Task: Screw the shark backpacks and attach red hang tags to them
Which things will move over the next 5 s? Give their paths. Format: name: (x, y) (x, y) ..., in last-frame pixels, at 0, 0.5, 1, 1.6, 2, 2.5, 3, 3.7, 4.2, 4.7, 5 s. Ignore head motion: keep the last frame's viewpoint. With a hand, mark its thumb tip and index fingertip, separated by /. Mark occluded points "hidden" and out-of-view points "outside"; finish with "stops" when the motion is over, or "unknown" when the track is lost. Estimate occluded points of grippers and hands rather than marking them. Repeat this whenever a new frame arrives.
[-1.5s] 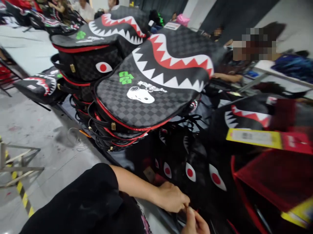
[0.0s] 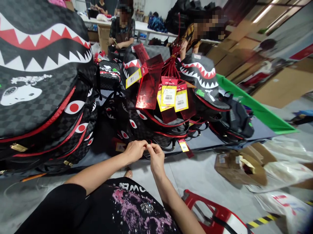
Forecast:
bundle of red and yellow hang tags: (160, 83) (160, 83) (160, 83) (160, 83) (160, 83) (158, 90) (166, 86) stops
red hang tag with yellow label: hidden (135, 162) (137, 163) (138, 164) (141, 162) (144, 160) (144, 160) (144, 160) (144, 160) hidden hidden
red hang tag with yellow label: hidden hidden hidden hidden hidden (160, 61) (133, 114) hidden hidden (151, 142) (140, 150)
left hand: (145, 147)/(146, 148) (145, 144)/(146, 145) (146, 143)/(147, 144) (149, 143)/(150, 143) (157, 56)/(158, 55) (159, 38)/(155, 46) (133, 82)/(137, 72) (144, 130)/(146, 131) (157, 133)/(160, 130) (153, 136)/(158, 135) (157, 138)/(160, 137)
right hand: (148, 145)/(148, 147) (150, 142)/(149, 145) (151, 141)/(150, 144) (153, 142)/(152, 146) (178, 54)/(181, 53) (171, 49)/(169, 53) (200, 63)/(195, 63) (164, 133)/(162, 131) (170, 135)/(166, 137) (166, 137)/(164, 138) (166, 135)/(165, 137)

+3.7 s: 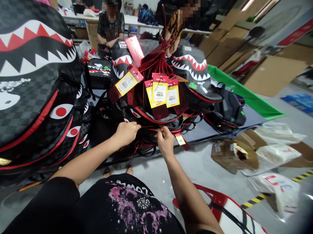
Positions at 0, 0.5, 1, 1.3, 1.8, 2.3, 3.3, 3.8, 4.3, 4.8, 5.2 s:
red hang tag with yellow label: hidden hidden (145, 141) (135, 150) (137, 151) (137, 152) (149, 146) (149, 143) (152, 143) (152, 144) hidden
left hand: (137, 129)/(140, 129) (150, 131)/(153, 128) (146, 134)/(151, 133) (151, 136)/(154, 135) (152, 134)/(151, 135) (152, 135)/(152, 136) (149, 135)/(150, 135) (149, 133)/(150, 135) (150, 132)/(152, 133) (151, 133)/(152, 132) (153, 133)/(152, 134)
right hand: (158, 130)/(156, 128) (164, 132)/(160, 133) (159, 134)/(158, 135) (159, 132)/(158, 134) (155, 130)/(155, 133) (154, 132)/(154, 134) (154, 133)/(154, 134) (156, 131)/(155, 134) stops

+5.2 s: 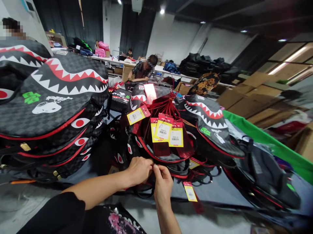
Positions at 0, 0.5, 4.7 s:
left hand: (151, 166)/(150, 168) (152, 167)/(152, 168) (38, 194)/(48, 190)
right hand: (155, 165)/(155, 168) (156, 166)/(156, 168) (167, 136)/(167, 135)

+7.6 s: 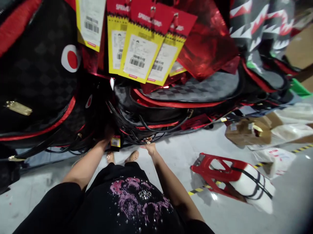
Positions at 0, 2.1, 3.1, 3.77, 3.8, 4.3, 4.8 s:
red hang tag with yellow label: (115, 141) (123, 153) (129, 149) (129, 148) (129, 148) (127, 148) (126, 148)
left hand: (117, 123)/(118, 120) (124, 150)/(128, 142) (129, 143)/(130, 144) (128, 145)/(130, 147) (128, 146)/(129, 147) (127, 145)/(127, 146) (128, 143)/(128, 145)
right hand: (141, 140)/(143, 139) (138, 142)/(136, 143) (133, 144)/(131, 144) (132, 146)/(130, 149) (132, 146)/(130, 149) (132, 146)/(130, 147) (132, 145)/(130, 145)

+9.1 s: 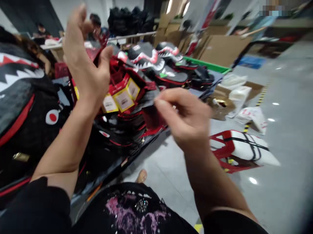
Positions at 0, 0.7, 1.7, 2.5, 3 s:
red hang tag with yellow label: (153, 118) (109, 165) (122, 159) (119, 161) (123, 159)
left hand: (112, 59)/(91, 21) (109, 158)/(111, 158) (119, 155)/(121, 156) (118, 158)/(119, 158) (122, 158)/(125, 159)
right hand: (158, 104)/(155, 109) (121, 159)/(119, 157) (127, 155)/(126, 154) (124, 152)/(124, 152) (122, 153)/(125, 155)

